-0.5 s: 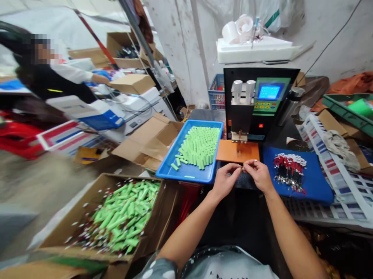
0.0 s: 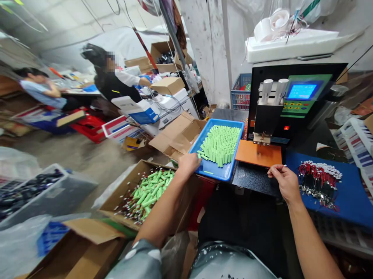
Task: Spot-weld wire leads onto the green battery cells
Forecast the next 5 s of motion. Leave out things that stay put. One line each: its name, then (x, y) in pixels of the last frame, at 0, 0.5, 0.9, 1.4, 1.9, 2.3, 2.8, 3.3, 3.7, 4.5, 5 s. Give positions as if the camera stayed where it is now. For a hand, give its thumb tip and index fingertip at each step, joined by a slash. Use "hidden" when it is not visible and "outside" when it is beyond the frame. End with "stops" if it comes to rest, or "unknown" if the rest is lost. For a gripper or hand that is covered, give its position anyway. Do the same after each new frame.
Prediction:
green battery cell: hidden hidden hidden (248, 148) (262, 149) (262, 149) (262, 149) (262, 149) (262, 149) (264, 154) (266, 158)
red and black wire lead with white connector: (277, 168) (277, 168) (280, 169) (277, 158) (268, 149) (268, 148) (267, 148) (267, 149) (267, 149) (261, 163) (262, 166)
left hand: (200, 159)/(195, 159) (198, 158)/(197, 157) (196, 162)/(195, 158) (248, 152)/(248, 149) (260, 154)/(261, 151) (262, 153)/(262, 150) (260, 153)/(260, 150) (260, 153)/(260, 150) (260, 153)/(260, 150) (263, 158)/(262, 157) (265, 161)/(259, 154)
right hand: (271, 168)/(271, 170) (272, 167)/(272, 169) (274, 167)/(273, 169) (272, 154)/(272, 157) (265, 147)/(266, 150) (265, 145)/(264, 147) (264, 147)/(262, 147) (264, 147)/(262, 147) (263, 147)/(262, 148) (259, 165)/(260, 171) (261, 169)/(261, 173)

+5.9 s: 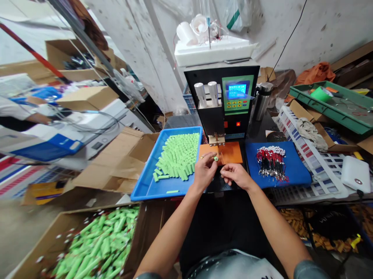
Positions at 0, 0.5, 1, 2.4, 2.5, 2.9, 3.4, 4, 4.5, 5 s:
green battery cell: (216, 158) (214, 156) (217, 153) (218, 149) (219, 149) (219, 150) (218, 149) (206, 165) hidden hidden
red and black wire lead with white connector: (221, 164) (221, 163) (224, 156) (222, 148) (223, 148) (223, 149) (222, 148) (212, 167) hidden hidden
left hand: (216, 160)/(217, 154) (215, 157)/(214, 155) (220, 156)/(221, 154) (221, 153)/(221, 150) (220, 153)/(221, 149) (220, 153)/(220, 149) (220, 153)/(220, 149) (207, 168)/(206, 166) unknown
right hand: (220, 172)/(222, 175) (220, 171)/(221, 173) (225, 156)/(225, 158) (221, 146)/(223, 150) (221, 145)/(222, 150) unknown

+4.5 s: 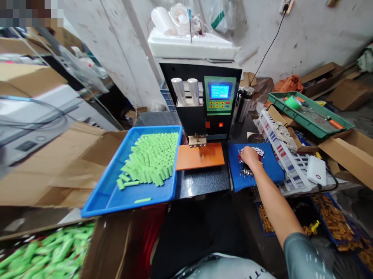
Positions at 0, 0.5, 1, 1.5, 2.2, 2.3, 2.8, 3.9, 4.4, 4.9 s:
green battery cell: (121, 184) (121, 184) (121, 184) (121, 184) (121, 184) (121, 184) hidden (198, 154) (200, 151) (200, 150)
red and black wire lead with white connector: hidden (248, 149) (228, 158) (234, 151) (212, 164) (211, 166) (225, 159) (233, 149) (207, 147) (205, 147)
right hand: (245, 154)/(244, 154) (247, 144)/(248, 147) (229, 152)/(230, 155) (234, 148)/(235, 152) (212, 167)/(214, 167) (210, 169)/(213, 169) (225, 156)/(227, 157) (233, 147)/(234, 148) (205, 148)/(207, 151) (202, 147)/(202, 148)

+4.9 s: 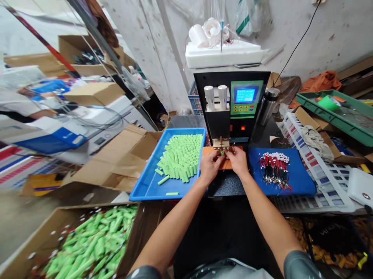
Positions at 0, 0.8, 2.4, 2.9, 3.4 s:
green battery cell: (222, 153) (222, 153) hidden (220, 161) (223, 154)
red and black wire lead with white connector: (228, 150) (228, 151) (226, 168) (228, 163) (229, 155)
right hand: (225, 150)/(224, 150) (225, 150)/(224, 151) (223, 174)/(224, 176) (230, 163)/(230, 164) (230, 154)/(231, 157)

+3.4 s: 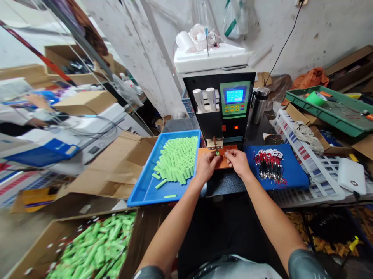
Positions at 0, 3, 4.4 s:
right hand: (224, 152)/(225, 155) (243, 150)/(241, 152) (255, 153)/(254, 153)

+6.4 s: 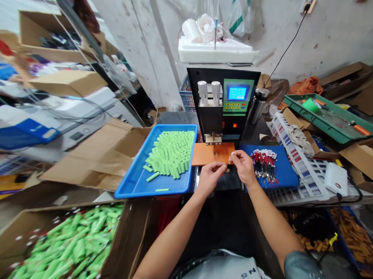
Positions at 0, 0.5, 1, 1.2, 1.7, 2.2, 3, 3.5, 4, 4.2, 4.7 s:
green battery cell: (153, 177) (153, 177) hidden hidden hidden (210, 152) (214, 149) stops
red and black wire lead with white connector: (229, 162) (219, 167) (224, 170) (224, 170) (229, 163) (225, 153) (221, 146) stops
left hand: (228, 166)/(228, 166) (218, 171)/(219, 175) (169, 171)/(169, 170) (154, 177)/(154, 176) (180, 164)/(182, 160) (212, 156)/(213, 155) (217, 153)/(218, 151) stops
right hand: (232, 156)/(232, 156) (220, 167)/(220, 165) (220, 170)/(222, 172) (221, 170)/(222, 172) (227, 160)/(228, 163) (223, 149)/(224, 151) (218, 144)/(220, 147) (217, 145)/(216, 147) stops

